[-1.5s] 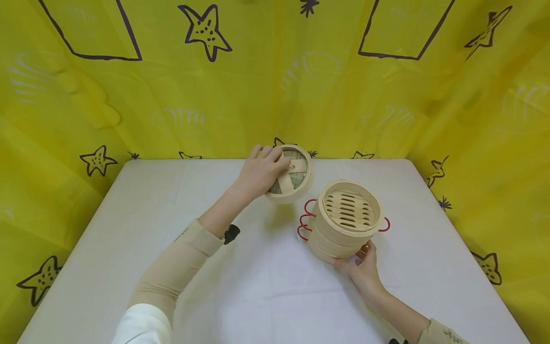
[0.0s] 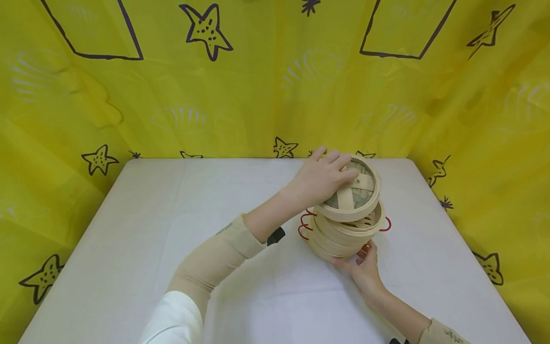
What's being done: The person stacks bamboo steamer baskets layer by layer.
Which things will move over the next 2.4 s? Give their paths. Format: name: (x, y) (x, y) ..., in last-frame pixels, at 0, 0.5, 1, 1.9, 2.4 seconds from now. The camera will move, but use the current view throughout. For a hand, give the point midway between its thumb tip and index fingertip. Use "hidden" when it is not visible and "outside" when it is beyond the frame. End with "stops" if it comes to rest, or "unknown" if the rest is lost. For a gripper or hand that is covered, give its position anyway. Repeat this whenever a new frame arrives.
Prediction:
round bamboo steamer lid: (349, 186) (357, 196) (361, 200) stops
left hand: (355, 178) (370, 186) (374, 192) stops

